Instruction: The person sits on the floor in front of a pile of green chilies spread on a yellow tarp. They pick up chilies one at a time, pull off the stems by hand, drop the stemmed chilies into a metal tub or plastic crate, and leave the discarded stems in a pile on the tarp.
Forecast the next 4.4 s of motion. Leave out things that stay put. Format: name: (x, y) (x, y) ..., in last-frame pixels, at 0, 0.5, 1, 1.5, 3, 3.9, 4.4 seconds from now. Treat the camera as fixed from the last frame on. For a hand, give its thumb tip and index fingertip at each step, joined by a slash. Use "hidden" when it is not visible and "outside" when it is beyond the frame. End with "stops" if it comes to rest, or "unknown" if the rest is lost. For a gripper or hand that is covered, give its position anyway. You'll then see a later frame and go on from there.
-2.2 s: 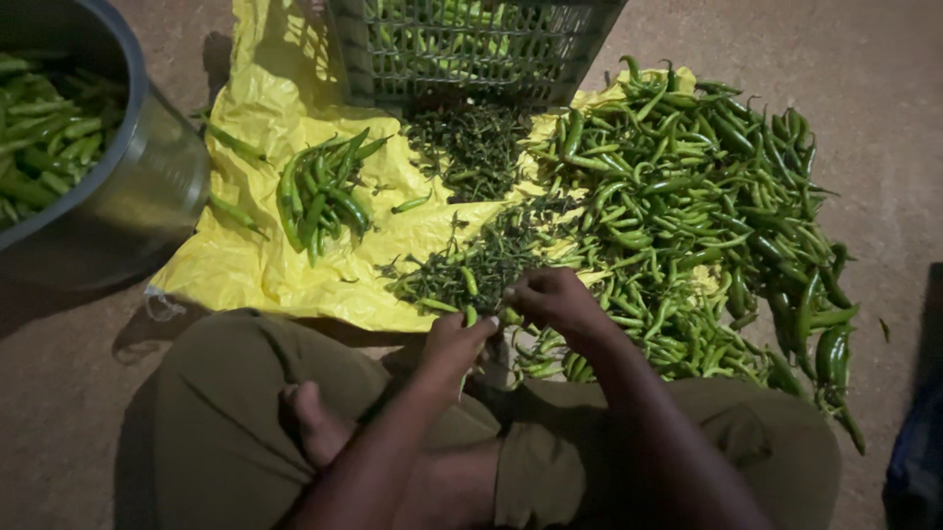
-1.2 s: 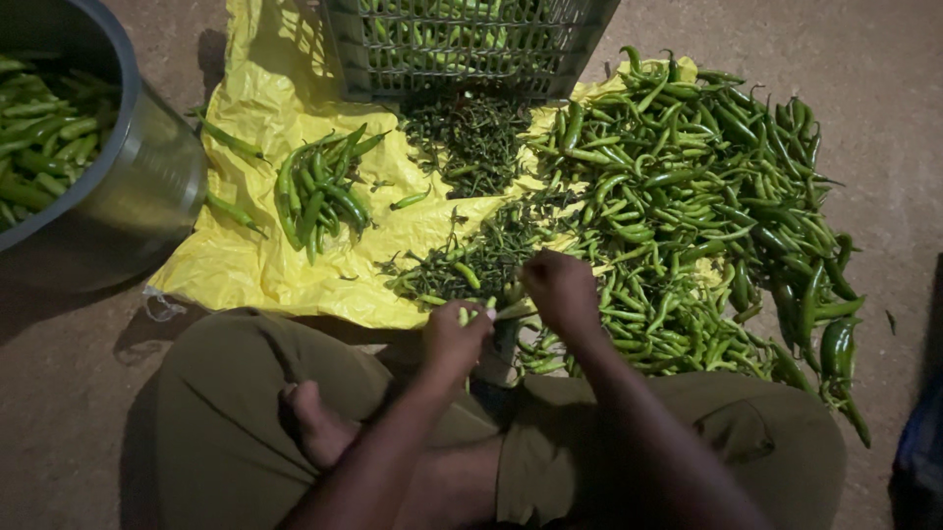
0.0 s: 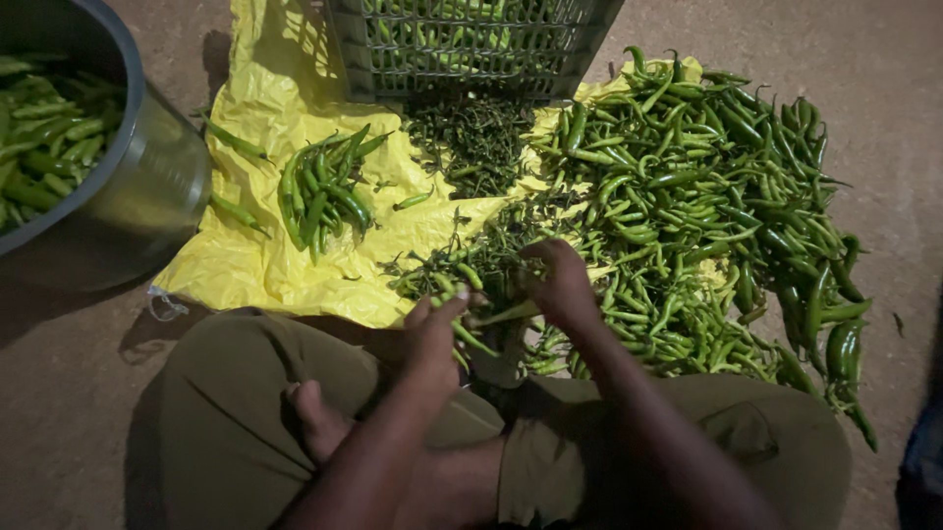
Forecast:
bunch of green chilies: (455, 315) (440, 311) (466, 322) (462, 318) (457, 313) (432, 300) (448, 317)
curved light green chili: (470, 274) (486, 263) hidden hidden hidden hidden hidden
left hand: (468, 300)/(465, 297) (455, 291)/(444, 287) (477, 290)/(474, 292) (476, 292)/(472, 298) (476, 295)/(469, 290) (439, 281)/(429, 261) (459, 287)/(457, 287)
right hand: (514, 276)/(517, 256) (501, 281)/(504, 262) (496, 284)/(493, 279) (510, 261)/(509, 287) (503, 286)/(503, 292) (473, 314)/(469, 299) (503, 279)/(501, 279)

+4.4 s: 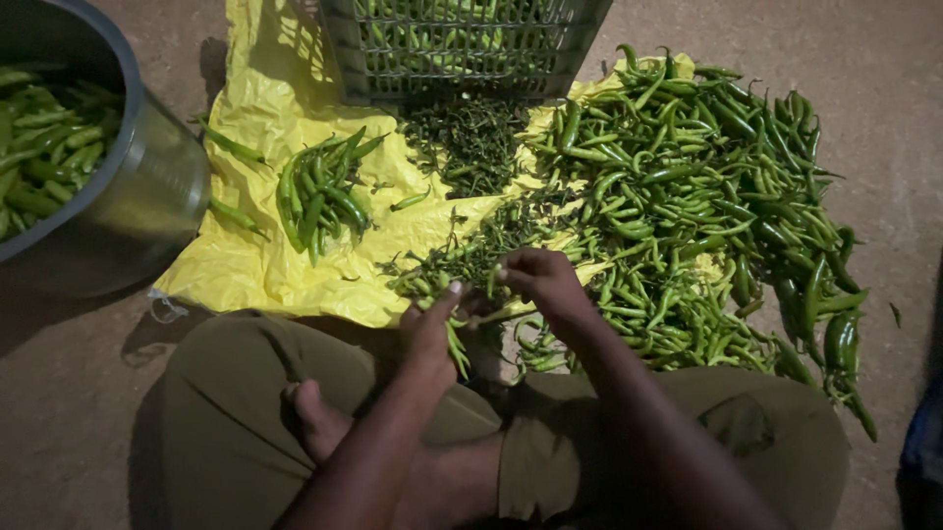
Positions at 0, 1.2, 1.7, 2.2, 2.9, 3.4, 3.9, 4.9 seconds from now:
bunch of green chilies: (448, 317) (467, 328) (191, 215) hidden hidden hidden hidden hidden
left hand: (459, 287)/(456, 286) (470, 282)/(475, 299) (168, 150)/(208, 167) (21, 87)/(39, 86) (500, 313)/(502, 303) (476, 289)/(461, 273) (504, 310)/(504, 300) (510, 308)/(510, 317)
right hand: (501, 278)/(500, 277) (559, 328)/(567, 307) (562, 309)/(568, 307) (563, 276)/(564, 273) (526, 274)/(532, 288) (525, 273)/(527, 290) (519, 284)/(521, 300) (528, 279)/(514, 279)

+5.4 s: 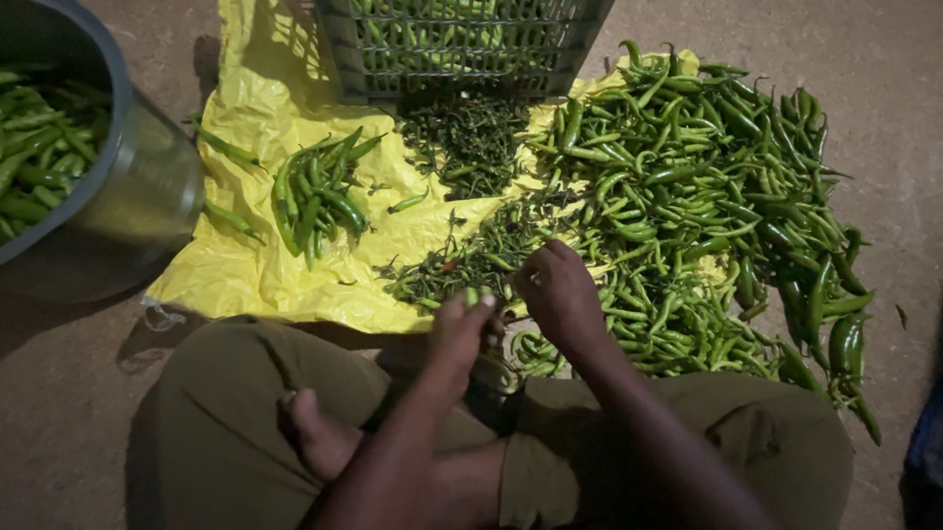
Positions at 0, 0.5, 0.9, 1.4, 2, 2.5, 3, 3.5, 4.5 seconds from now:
bunch of green chilies: (473, 299) (454, 302) (449, 300) (462, 305) (478, 318) (483, 319) (442, 307) (469, 310) (456, 300)
left hand: (489, 300)/(488, 301) (470, 297)/(466, 301) (472, 296)/(467, 307) (477, 298)/(478, 298) (503, 306)/(505, 312) (482, 297)/(493, 303) (464, 287)/(455, 300) (482, 311)/(474, 294) (470, 298)/(467, 288)
right hand: (516, 286)/(527, 285) (491, 328)/(496, 326) (525, 320)/(539, 314) (508, 319)/(521, 320) (512, 296)/(505, 294) (497, 300)/(500, 297) (526, 298)/(544, 296) (500, 329)/(502, 321) (551, 301)/(560, 301)

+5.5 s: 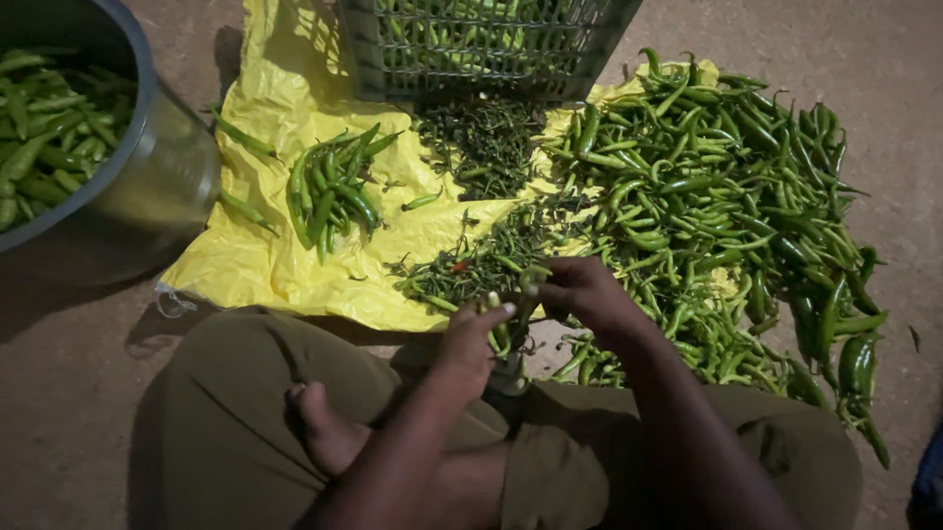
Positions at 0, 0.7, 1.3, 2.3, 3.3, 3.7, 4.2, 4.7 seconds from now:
bunch of green chilies: (495, 321) (493, 316) (469, 303) (480, 311) (465, 303) (464, 302) (444, 309) (460, 315)
left hand: (510, 310)/(507, 302) (503, 304)/(507, 300) (489, 297)/(486, 285) (514, 310)/(498, 294) (486, 294)/(479, 284) (486, 293)/(480, 283) (436, 279)/(436, 286) (462, 287)/(458, 282)
right hand: (530, 293)/(523, 290) (552, 275)/(542, 275) (506, 295)/(506, 310) (511, 296)/(509, 291) (496, 299)/(497, 312) (509, 296)/(511, 314) (562, 247)/(568, 237) (518, 262)/(520, 255)

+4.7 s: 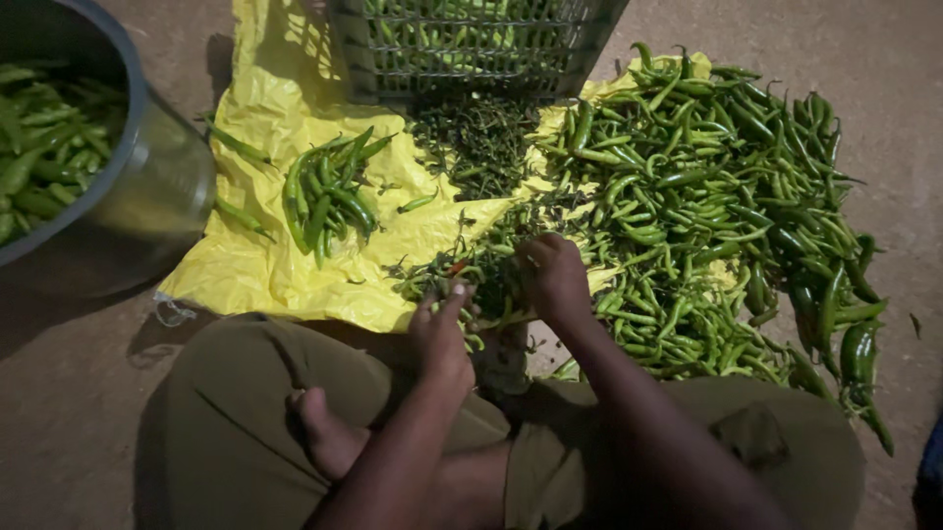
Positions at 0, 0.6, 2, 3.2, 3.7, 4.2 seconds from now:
bunch of green chilies: (460, 315) (466, 309) (461, 327) (475, 320) (477, 332) (480, 335)
left hand: (461, 287)/(457, 282) (475, 290)/(465, 278) (456, 306)/(447, 297) (480, 289)/(459, 286) (477, 294)/(475, 296) (490, 296)/(486, 294)
right hand: (517, 260)/(518, 253) (498, 289)/(494, 281) (518, 263)/(515, 248) (499, 279)/(500, 275) (508, 308)/(519, 305) (510, 278)/(507, 282)

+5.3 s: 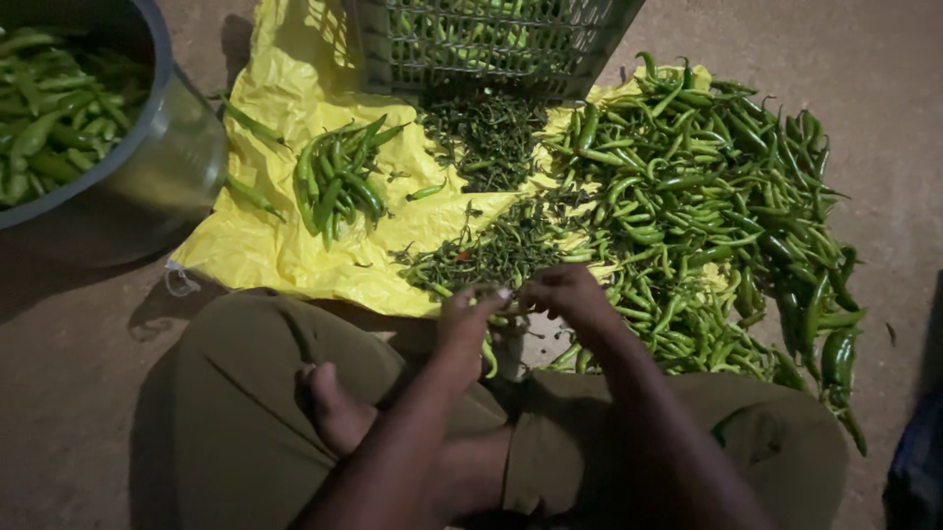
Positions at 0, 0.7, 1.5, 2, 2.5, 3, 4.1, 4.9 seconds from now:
bunch of green chilies: (483, 330) (488, 343) (492, 329) (487, 320) (475, 310) (476, 312) (490, 318) (488, 310)
left hand: (503, 299)/(499, 288) (512, 307)/(511, 310) (517, 303)/(510, 297) (505, 303)/(487, 297) (500, 297)/(483, 285) (495, 297)/(479, 290) (503, 292)/(499, 301) (502, 284)/(497, 283)
right hand: (527, 295)/(524, 299) (530, 276)/(535, 278) (532, 302)/(536, 307) (544, 288)/(557, 291) (499, 364)/(507, 356) (487, 343)/(505, 347) (539, 260)/(537, 269) (512, 289)/(511, 289)

